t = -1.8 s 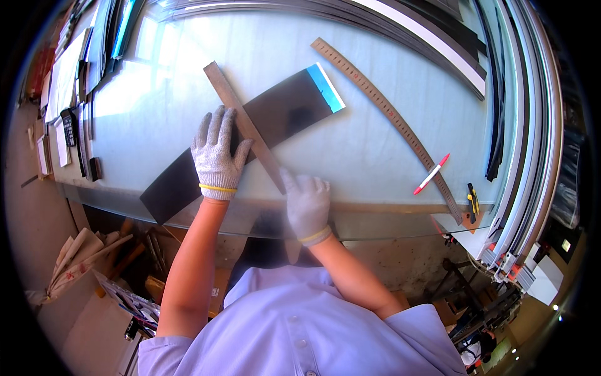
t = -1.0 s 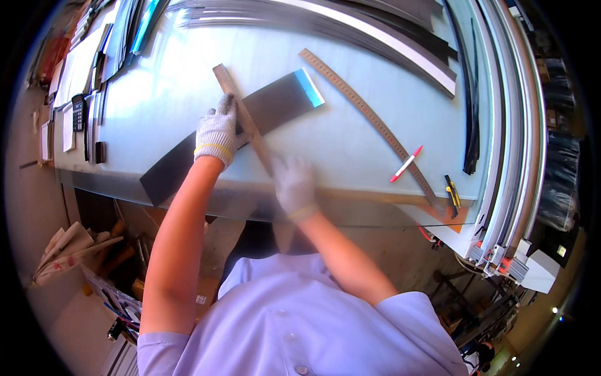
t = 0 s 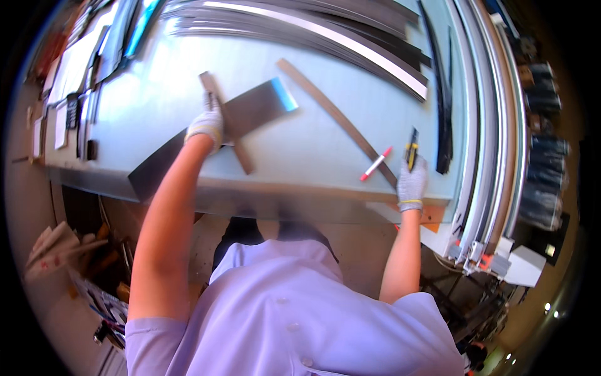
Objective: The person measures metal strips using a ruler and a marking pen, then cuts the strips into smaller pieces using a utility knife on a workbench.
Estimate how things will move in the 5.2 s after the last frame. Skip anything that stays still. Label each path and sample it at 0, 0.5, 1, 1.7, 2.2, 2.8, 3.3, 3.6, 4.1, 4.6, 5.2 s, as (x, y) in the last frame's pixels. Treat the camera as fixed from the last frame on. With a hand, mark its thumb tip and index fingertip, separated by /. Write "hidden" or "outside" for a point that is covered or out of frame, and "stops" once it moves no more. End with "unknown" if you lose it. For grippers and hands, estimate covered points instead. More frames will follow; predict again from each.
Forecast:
yellow and black utility knife: (412, 153) (236, 115) (254, 155) (259, 159) (238, 127) (232, 106) (260, 165) (230, 107) (250, 151) (294, 146) (303, 154)
wide dark metal strip: (218, 127) (218, 127) (218, 127) (218, 127) (218, 127) (218, 127) (218, 127) (218, 127) (218, 127) (218, 127) (187, 153)
left hand: (227, 145)/(210, 93) (224, 135)/(218, 93) (237, 146)/(218, 96) (237, 147)/(218, 96) (231, 143)/(218, 97) (235, 146)/(218, 94) (236, 148)/(218, 95) (231, 139)/(218, 94) (236, 147)/(217, 94) (234, 142)/(216, 95) (169, 173)/(163, 164)
right hand: (403, 161)/(409, 155) (241, 126)/(237, 100) (265, 172)/(258, 145) (265, 171)/(259, 146) (247, 144)/(243, 118) (240, 119)/(235, 94) (268, 177)/(261, 152) (239, 121)/(237, 98) (259, 166)/(254, 138) (296, 155)/(302, 135) (248, 145)/(255, 134)

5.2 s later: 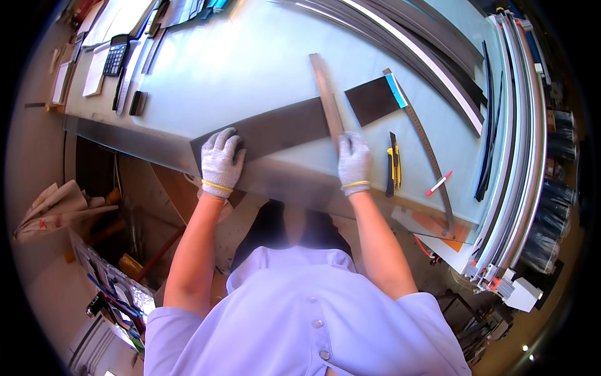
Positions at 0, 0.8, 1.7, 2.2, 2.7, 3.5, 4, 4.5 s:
short metal straightedge: (330, 107) (386, 104) stops
yellow and black utility knife: (393, 165) (393, 165) (393, 165) (393, 165) (393, 165) (393, 165) (393, 165) (402, 156)
wide dark metal strip: (266, 133) (269, 127) (262, 149) (265, 152) (267, 132) (264, 130) (273, 124) (276, 123)
left hand: (241, 150)/(239, 138) (207, 173)/(179, 160) (194, 171)/(194, 161) (204, 168)/(202, 148) (208, 156)/(208, 146) (211, 154)/(205, 149) (250, 127)/(250, 120) (249, 129)/(249, 121)
right hand: (340, 140)/(347, 130) (332, 113)/(340, 97) (336, 146)/(332, 139) (341, 147)/(342, 124) (338, 118)/(340, 113) (308, 127)/(316, 117) (308, 127)/(315, 118) (393, 154)/(409, 147)

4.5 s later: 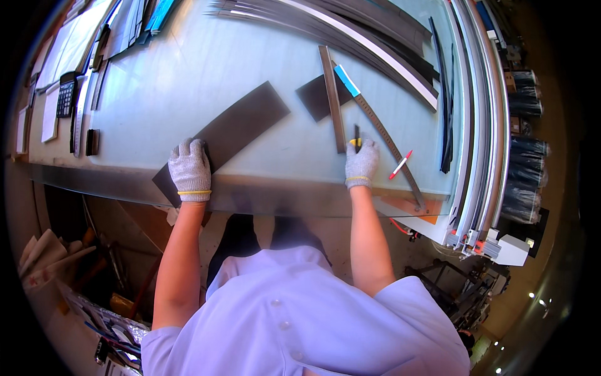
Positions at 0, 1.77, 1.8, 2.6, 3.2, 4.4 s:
short metal straightedge: (333, 98) (211, 146) stops
yellow and black utility knife: (357, 146) (358, 156) (358, 156) (358, 156) (358, 156) (314, 129)
left hand: (200, 150)/(199, 142) (205, 148)/(197, 130) (205, 148)/(197, 130) (204, 148)/(195, 131) (205, 149)/(195, 131) (217, 167)/(185, 117)
right hand: (347, 145)/(362, 135) (249, 191)/(242, 170) (249, 190)/(242, 170) (249, 190)/(238, 172) (247, 189)/(240, 170) (309, 140)/(316, 135)

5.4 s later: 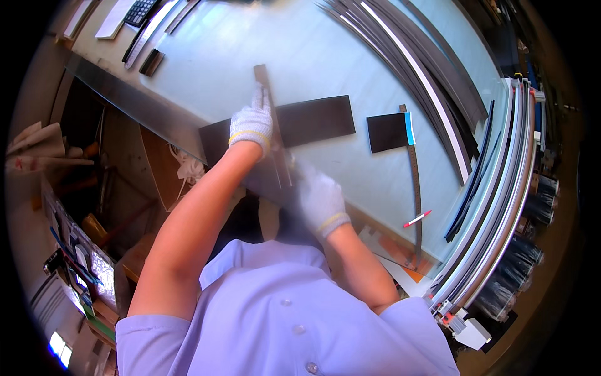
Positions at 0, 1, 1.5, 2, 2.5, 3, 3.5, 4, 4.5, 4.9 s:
short metal straightedge: (273, 126) (272, 127) (272, 126) (274, 127) (272, 128) (273, 127) (281, 141) stops
yellow and black utility knife: (295, 167) (288, 150) (285, 127) (291, 115) (296, 168) (394, 199) (403, 221) stops
left hand: (263, 141)/(261, 89) (262, 140)/(263, 90) (261, 138)/(261, 89) (263, 139)/(261, 90) (265, 141)/(261, 88) (266, 142)/(260, 84) (361, 232)/(375, 219) (368, 210)/(366, 197) (375, 221)/(371, 211) (382, 232)/(377, 226)
right hand: (300, 181)/(297, 155) (291, 168)/(293, 140) (287, 142)/(287, 118) (292, 132)/(294, 106) (296, 182)/(298, 155) (391, 195)/(403, 187) (385, 177)/(388, 161) (380, 183)/(376, 175) (375, 191)/(374, 175) (382, 196)/(377, 179)

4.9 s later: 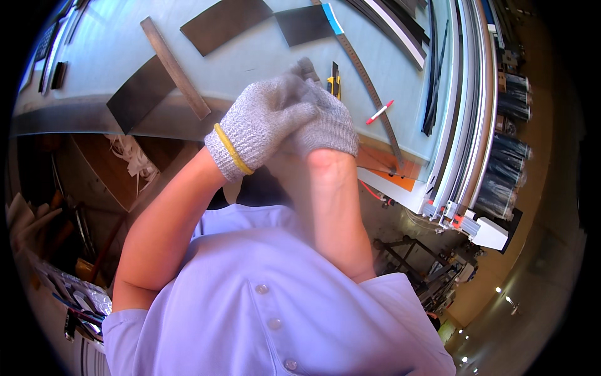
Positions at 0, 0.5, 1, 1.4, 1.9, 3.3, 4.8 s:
left hand: (316, 106)/(310, 106) (316, 115)/(311, 115) (326, 110)/(317, 107) (319, 115)/(315, 116) (324, 120)/(317, 119) (328, 127)/(324, 118) (128, 116)/(109, 129)
right hand: (310, 77)/(299, 64) (326, 75)/(308, 59) (327, 79)/(313, 72) (306, 86)/(310, 70) (320, 74)/(309, 61) (338, 72)/(324, 72) (186, 95)/(196, 72)

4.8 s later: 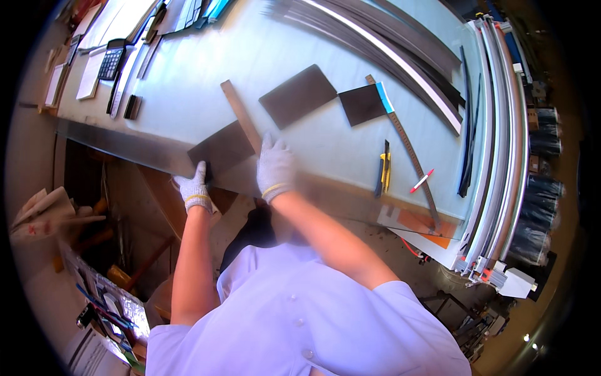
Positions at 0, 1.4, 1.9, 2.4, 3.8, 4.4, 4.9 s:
short metal straightedge: (246, 124) (421, 140) stops
long graduated steel ruler: (409, 149) (409, 149) (409, 149) (409, 149) (411, 199) (428, 172) (419, 156)
yellow and black utility knife: (383, 169) (431, 159) (443, 175) stops
red and white marking pen: (423, 180) (423, 180) (423, 180) (443, 209) (399, 253) (439, 195) (427, 179)
wide dark metal strip: (223, 150) (293, 88) (273, 99) (278, 95) (258, 138) (321, 144) (322, 142)
dark rectangular metal piece: (298, 96) (303, 86) (279, 98) (284, 95) (258, 139) (323, 147) (319, 146)
left hand: (201, 163)/(179, 169) (295, 114)/(286, 74) (317, 184)/(315, 148) (257, 111)/(241, 88) (252, 108)/(231, 87) (317, 155)/(321, 124) (314, 172)/(315, 138)
right hand: (260, 158)/(270, 138) (420, 163)/(431, 157) (433, 190)/(442, 182) (427, 218)/(435, 204) (390, 247)/(398, 246) (417, 175)/(423, 173) (417, 170)/(418, 166)

